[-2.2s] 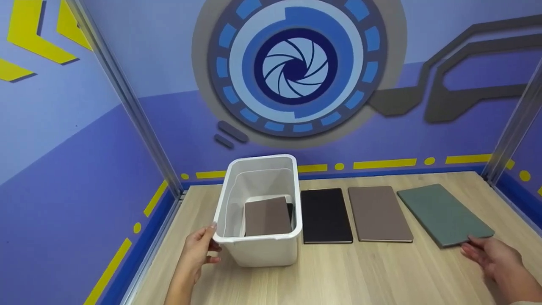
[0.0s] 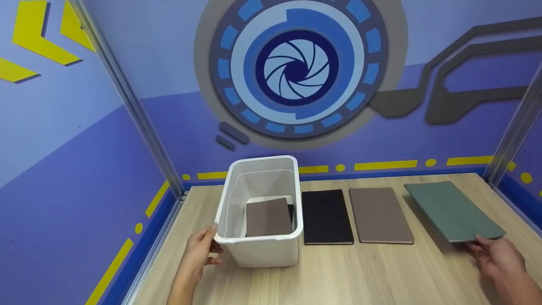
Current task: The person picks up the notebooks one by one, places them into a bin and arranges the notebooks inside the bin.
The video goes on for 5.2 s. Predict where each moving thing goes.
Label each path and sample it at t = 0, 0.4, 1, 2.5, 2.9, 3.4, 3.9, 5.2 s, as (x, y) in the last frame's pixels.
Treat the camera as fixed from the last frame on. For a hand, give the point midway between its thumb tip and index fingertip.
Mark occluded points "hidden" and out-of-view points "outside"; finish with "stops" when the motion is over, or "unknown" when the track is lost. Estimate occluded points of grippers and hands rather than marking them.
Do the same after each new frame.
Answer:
green notebook: hidden hidden (423, 198) (350, 186) (339, 180) (316, 175) (294, 180) (270, 185)

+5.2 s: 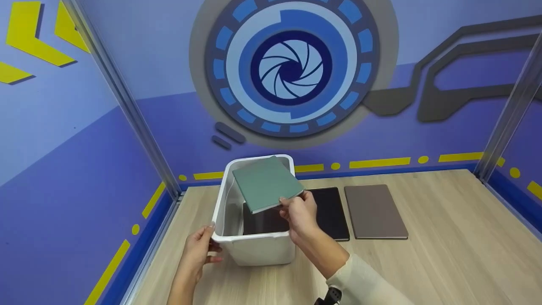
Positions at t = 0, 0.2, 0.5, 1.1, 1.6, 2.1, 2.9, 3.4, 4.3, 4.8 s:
green notebook: (267, 183) (267, 186) (267, 186) (263, 188) (263, 188) (263, 189) (261, 187) (264, 211) stops
right hand: (289, 198) (289, 199) (288, 199) (287, 201) (287, 201) (286, 202) (285, 202) (281, 210) (280, 210) (285, 206)

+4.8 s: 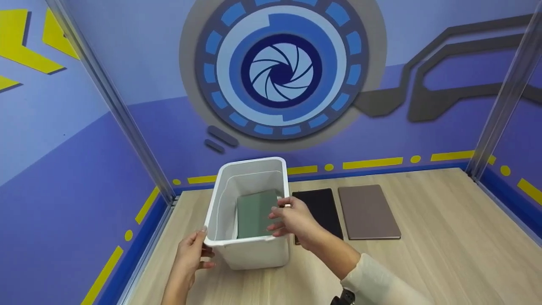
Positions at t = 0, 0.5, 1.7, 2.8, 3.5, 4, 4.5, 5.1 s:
brown notebook: (368, 212) (368, 212) (368, 212) (366, 211) (368, 210) (373, 213) (381, 214) (383, 213)
right hand: (277, 209) (308, 209) (397, 230) (390, 235) (395, 222) (403, 223) (422, 231) (411, 224)

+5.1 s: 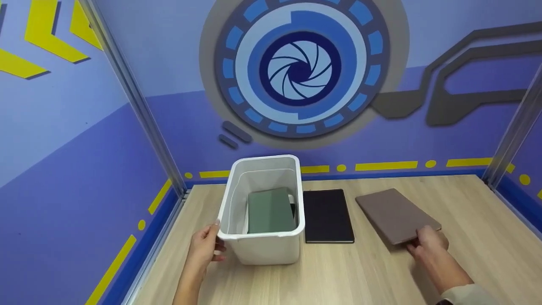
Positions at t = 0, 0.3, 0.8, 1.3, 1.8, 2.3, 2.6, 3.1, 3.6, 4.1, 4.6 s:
brown notebook: (397, 216) (398, 216) (398, 215) (398, 213) (399, 213) (400, 209) (400, 204) (393, 198) (383, 189) (363, 183) (337, 178)
right hand: (425, 229) (424, 228) (417, 231) (416, 226) (423, 229) (425, 225) (423, 219) (415, 215) (403, 207) (387, 201) (362, 196)

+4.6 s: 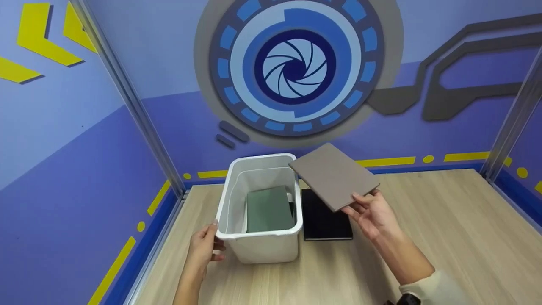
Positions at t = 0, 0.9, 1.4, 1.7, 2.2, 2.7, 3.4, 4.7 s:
brown notebook: (334, 175) (300, 173) (285, 180) (284, 181) (268, 182) stops
right hand: (359, 193) (326, 191) (308, 196) (304, 195) (289, 193) stops

